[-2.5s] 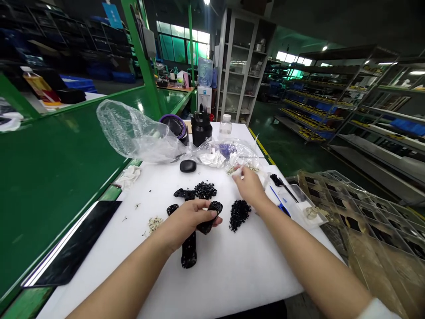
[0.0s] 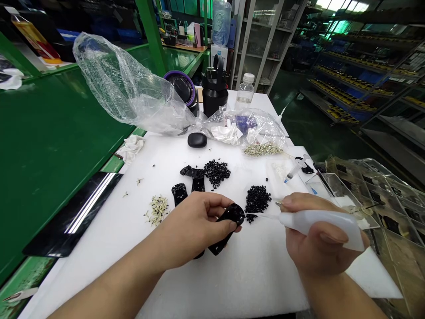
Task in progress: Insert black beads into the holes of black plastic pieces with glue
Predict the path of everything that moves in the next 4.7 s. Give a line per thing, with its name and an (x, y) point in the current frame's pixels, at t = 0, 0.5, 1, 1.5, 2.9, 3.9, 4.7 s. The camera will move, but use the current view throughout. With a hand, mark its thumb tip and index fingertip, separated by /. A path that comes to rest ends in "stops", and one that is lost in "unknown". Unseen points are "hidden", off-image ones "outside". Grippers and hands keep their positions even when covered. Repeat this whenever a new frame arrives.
translucent white glue bottle: (321, 226) (321, 225) (317, 225) (323, 219) (243, 174) stops
small black bead: hidden hidden hidden hidden hidden (264, 220) (253, 224)
left hand: (236, 223)/(242, 221) (242, 230)/(244, 232) (243, 231)/(245, 231) (243, 231)/(244, 232) (241, 223)/(241, 223) (247, 225)/(250, 221) (244, 226)/(243, 215)
right hand: (327, 228)/(289, 211) (321, 226)/(290, 207) (309, 220)/(286, 208) (336, 227)/(291, 207) (256, 221)/(250, 226) (267, 218)/(266, 213) (258, 230)/(255, 223)

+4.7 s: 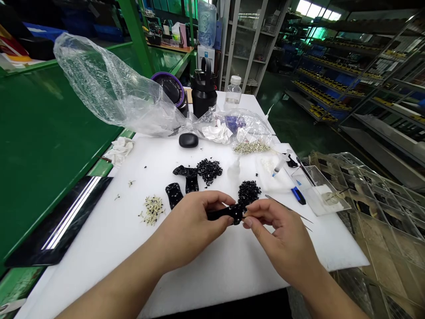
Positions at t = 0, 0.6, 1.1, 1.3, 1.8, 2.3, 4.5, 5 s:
small black bead: (244, 214) (244, 217) (239, 224) hidden hidden hidden hidden hidden
left hand: (236, 216)/(236, 207) (236, 218)/(248, 212) (235, 223)/(240, 216) (236, 226)/(237, 219) (236, 233)/(237, 228) (237, 229)/(235, 225) (237, 226)/(231, 220) (238, 226)/(231, 220)
right hand: (249, 219)/(246, 213) (245, 224)/(246, 214) (241, 224)/(245, 219) (238, 228)/(242, 222) (238, 236)/(245, 227) (238, 233)/(238, 235) unknown

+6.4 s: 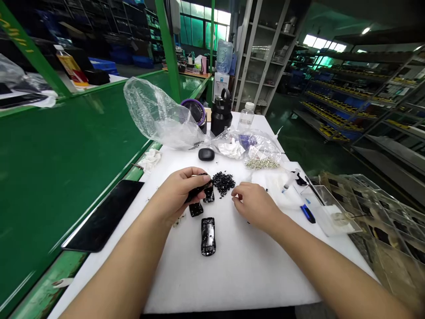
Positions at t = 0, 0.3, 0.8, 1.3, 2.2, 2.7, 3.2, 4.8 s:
black plastic piece with holes: (198, 189) (202, 191) (221, 204) (223, 205) (224, 210) (225, 214) (228, 217) (229, 221)
small black bead: hidden hidden (243, 197) (242, 198) (237, 208) (237, 211) hidden hidden
left hand: (214, 177)/(205, 178) (215, 177)/(209, 181) (231, 202)/(230, 199) (233, 204)/(232, 202) (235, 209)/(236, 208) (236, 213)/(239, 213) (239, 219)/(241, 220) (239, 218)/(237, 218)
right hand: (238, 197)/(232, 200) (224, 197)/(221, 201) (245, 196)/(246, 195) (244, 201)/(243, 198) (236, 212)/(237, 204) (235, 216)/(237, 207) (240, 226)/(246, 213) (285, 235)/(288, 226)

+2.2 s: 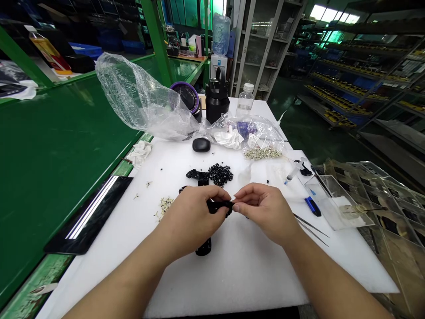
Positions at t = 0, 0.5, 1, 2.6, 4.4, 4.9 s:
black plastic piece with holes: (219, 206) (220, 211) (223, 215) (224, 220) (228, 218) (232, 224)
left hand: (231, 206)/(232, 204) (232, 211)/(236, 210) (236, 217)/(237, 218) (235, 216)/(234, 217) (239, 224)/(241, 211) (236, 237)/(248, 206)
right hand: (233, 209)/(234, 199) (231, 214)/(234, 203) (236, 227)/(243, 210) (289, 240)/(293, 232) unknown

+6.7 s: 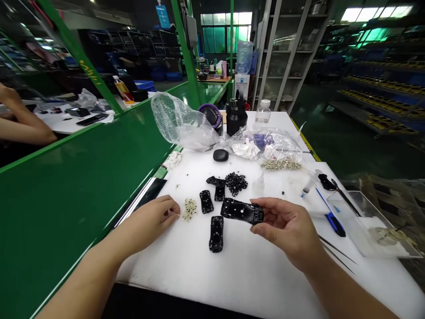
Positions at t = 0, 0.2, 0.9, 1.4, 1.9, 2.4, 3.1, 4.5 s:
black plastic piece with holes: (242, 211) (245, 213) (239, 217) (234, 221) (233, 222) (231, 225) (230, 231) (228, 229)
small cream-colored insert: hidden hidden hidden (190, 222) (206, 216) (215, 218) (213, 221) (213, 216)
left hand: (181, 213)/(180, 216) (173, 219)/(178, 216) (176, 220)/(179, 224) (188, 222)/(191, 220) (204, 216)/(204, 216) (214, 224)/(215, 222) (214, 223)/(209, 222) (219, 215)/(212, 221)
right hand: (253, 229)/(251, 203) (251, 228)/(251, 205) (246, 232)/(246, 210) (243, 234)/(240, 212) (244, 238)/(239, 213) (240, 242)/(234, 219) (241, 250)/(233, 226) (241, 246)/(234, 226)

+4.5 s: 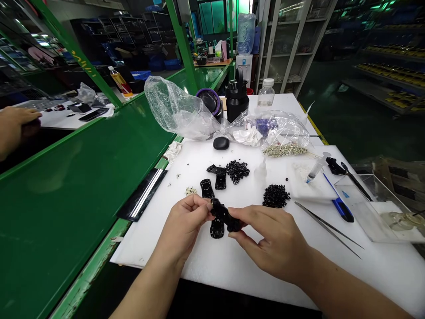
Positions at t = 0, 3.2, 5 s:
black plastic piece with holes: (224, 216) (218, 218) (248, 214)
translucent white glue bottle: (260, 171) (260, 171) (309, 197)
left hand: (216, 203)/(209, 209) (213, 221)/(226, 227) (259, 212)/(260, 209)
right hand: (238, 232)/(229, 214) (277, 203)/(267, 206) (306, 202)/(290, 193)

